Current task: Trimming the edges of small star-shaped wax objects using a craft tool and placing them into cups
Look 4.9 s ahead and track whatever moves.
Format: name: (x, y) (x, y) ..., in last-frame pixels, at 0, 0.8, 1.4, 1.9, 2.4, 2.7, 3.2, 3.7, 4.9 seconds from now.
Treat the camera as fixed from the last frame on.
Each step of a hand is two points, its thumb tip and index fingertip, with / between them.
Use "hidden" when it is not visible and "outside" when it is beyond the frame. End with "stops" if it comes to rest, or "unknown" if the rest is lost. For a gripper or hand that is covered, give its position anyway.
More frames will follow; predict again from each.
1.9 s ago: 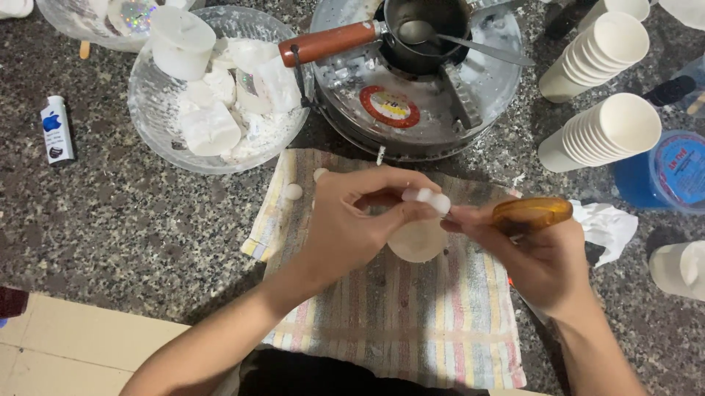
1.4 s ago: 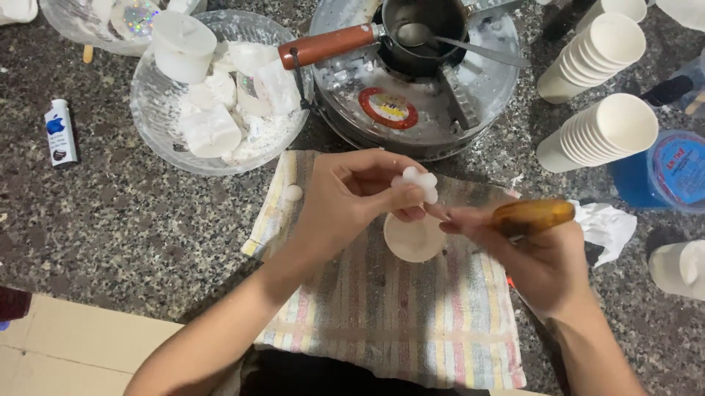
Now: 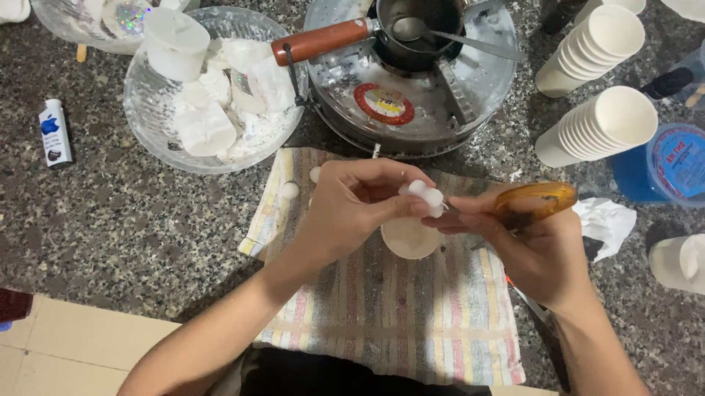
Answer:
orange-handled scissors: (509, 209) (515, 229) (513, 233) (504, 239) (508, 238) (510, 237) (511, 235) (516, 227) (529, 210)
left hand: (428, 208)/(428, 188) (423, 213)/(436, 200) (425, 210)/(440, 202) (428, 204)/(444, 194) (428, 208)/(442, 200) (426, 208)/(440, 196) (425, 208)/(439, 197) (422, 199)/(438, 183) (438, 213)/(447, 197)
right hand: (470, 216)/(453, 206) (463, 226)/(453, 219) (467, 225)/(455, 218) (452, 228)/(451, 218) (460, 232)/(472, 207) (459, 231)/(475, 194) (463, 230)/(480, 199) (457, 226)/(482, 189) (477, 207)/(525, 173)

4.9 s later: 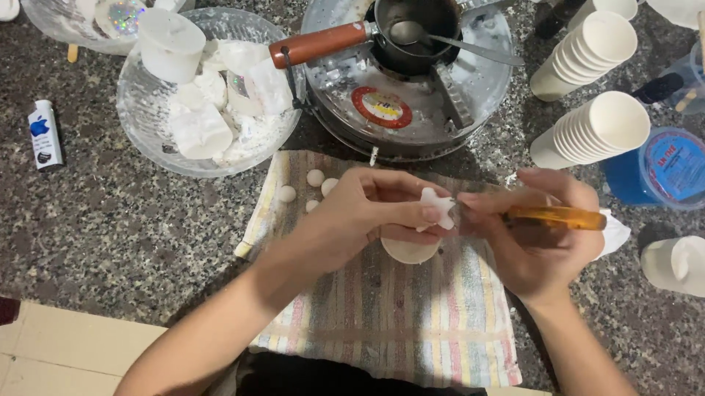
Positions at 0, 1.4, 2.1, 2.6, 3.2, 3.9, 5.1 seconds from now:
white star-shaped wax piece: (436, 209) (428, 206) (433, 205) (422, 207) (427, 212) (425, 213) (418, 207)
orange-handled scissors: (529, 215) (497, 236) (508, 231) (487, 239) (508, 241) (507, 248) (572, 242)
left hand: (440, 218)/(448, 202) (429, 207)/(439, 197) (432, 207)/(433, 200) (420, 204)/(433, 194) (432, 209)/(443, 200) (429, 207)/(437, 198) (417, 218)/(431, 194)
right hand: (477, 212)/(525, 178) (469, 203)/(452, 213) (473, 205)/(522, 199) (458, 215)/(503, 198) (467, 230)/(523, 205) (457, 230)/(458, 226) (477, 229)/(514, 206)

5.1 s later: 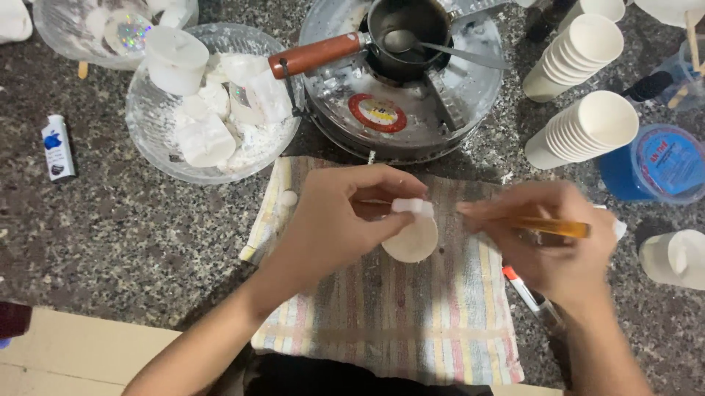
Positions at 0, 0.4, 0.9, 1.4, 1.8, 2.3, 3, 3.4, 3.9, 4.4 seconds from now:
white star-shaped wax piece: (412, 207) (414, 223) (405, 243) (405, 278) (412, 288) (375, 297) (349, 312) (356, 312) (377, 287) (364, 281)
orange-handled scissors: (527, 223) (614, 338) outside (556, 316) (590, 327) stops
small white paper cup: (410, 236) (410, 236) (410, 236) (410, 236) (410, 236) (371, 240) (347, 254) (355, 255) (374, 232) (360, 228)
left hand: (412, 217)/(424, 195) (423, 231)/(429, 220) (408, 246)/(422, 232) (394, 276)/(402, 272) (404, 282)/(411, 287) (376, 297)/(377, 289) (348, 303)/(347, 308) (357, 306)/(360, 308) (373, 282)/(381, 282) (360, 275)/(363, 281)
right hand: (471, 227)/(505, 204) (525, 262)/(480, 252) (474, 266)/(459, 261) (515, 293)/(506, 233) (475, 240)/(469, 223) (458, 222)/(463, 215) (401, 224)/(390, 211) (414, 205)/(401, 212) (421, 227)/(405, 204) (403, 223)/(395, 216)

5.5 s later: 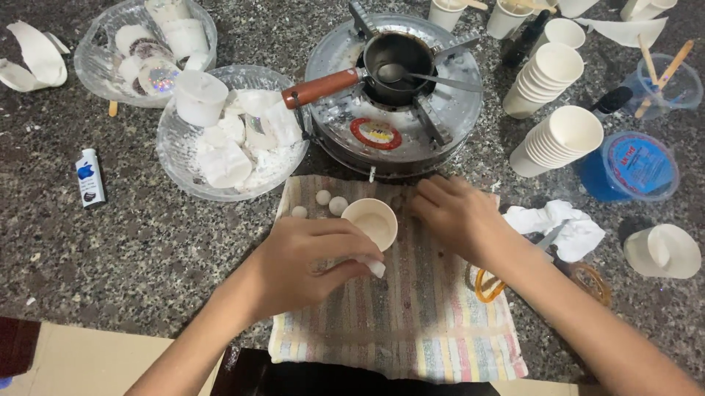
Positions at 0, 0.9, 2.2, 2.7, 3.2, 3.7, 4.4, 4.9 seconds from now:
white star-shaped wax piece: (376, 267) (379, 237) (418, 279) (413, 216) (422, 213) (430, 208) (439, 211) (437, 211)
orange-handled scissors: (540, 250) (540, 250) (540, 250) (529, 254) (558, 243) (522, 183) (505, 196) (513, 208)
small white paper cup: (370, 224) (377, 198) (414, 232) stops
left hand: (373, 263)/(376, 263) (383, 241)/(381, 237) (418, 283)/(423, 277) (415, 221)/(413, 208) (423, 235)/(424, 202) (430, 224)/(432, 198) (440, 239)/(429, 200) (443, 233)/(427, 200)
right hand: (428, 203)/(426, 210) (415, 263)/(405, 255) (423, 240)/(431, 235) (541, 278)/(501, 244) (552, 243)/(540, 230) (503, 203)/(488, 195) (470, 224)/(455, 204) (477, 226)/(480, 204)

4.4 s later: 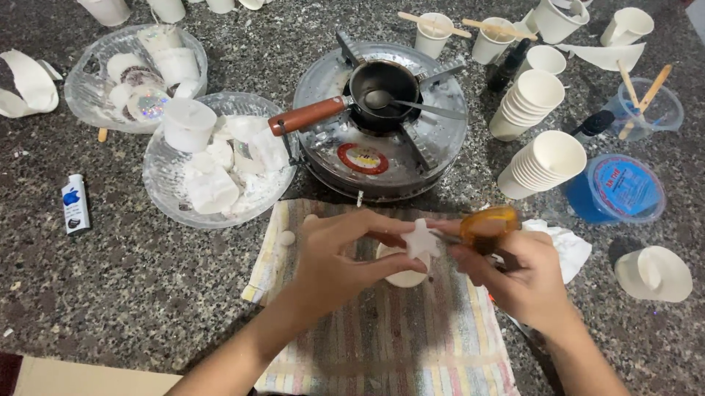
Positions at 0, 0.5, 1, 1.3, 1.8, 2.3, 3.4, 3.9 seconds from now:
orange-handled scissors: (483, 231) (490, 242) (489, 267) (489, 266) (482, 271) (487, 264) (469, 260) (456, 266)
left hand: (423, 270)/(411, 231) (426, 264)/(409, 230) (428, 266)/(404, 242) (428, 266)/(399, 244) (429, 265)/(400, 243) (425, 269)/(403, 246) (416, 258)/(401, 237) (410, 254)/(401, 234)
right hand: (455, 252)/(440, 232) (462, 254)/(464, 233) (462, 265)/(464, 258) (458, 255)/(466, 256) (455, 267)/(455, 258) (453, 267)/(455, 265) (446, 268)/(439, 251) (443, 268)/(438, 252)

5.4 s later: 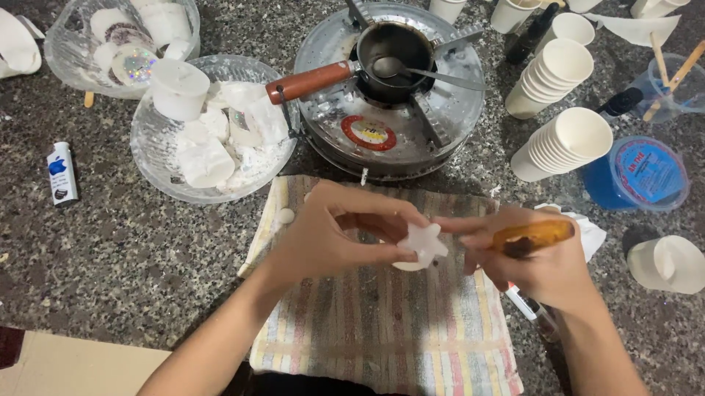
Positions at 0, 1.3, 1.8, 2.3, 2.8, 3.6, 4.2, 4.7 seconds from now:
white star-shaped wax piece: (423, 243) (421, 227) (416, 224) (414, 224) (413, 225) (418, 228) (411, 218) (406, 224)
orange-handled scissors: (513, 238) (496, 227) (488, 216) (487, 222) (492, 233) (498, 232) (502, 223) (482, 226)
left hand: (414, 261)/(426, 223) (424, 252)/(416, 221) (423, 237)/(406, 223) (425, 229)/(425, 214) (422, 234)/(420, 216) (425, 236)/(421, 220) (423, 228)/(415, 218) (415, 233)/(414, 218)
right hand: (473, 253)/(472, 252) (463, 245)/(457, 236) (460, 234)/(445, 225) (456, 242)/(448, 222) (454, 247)/(442, 226) (459, 243)/(447, 235) (460, 239)/(454, 234) (446, 238)/(438, 238)

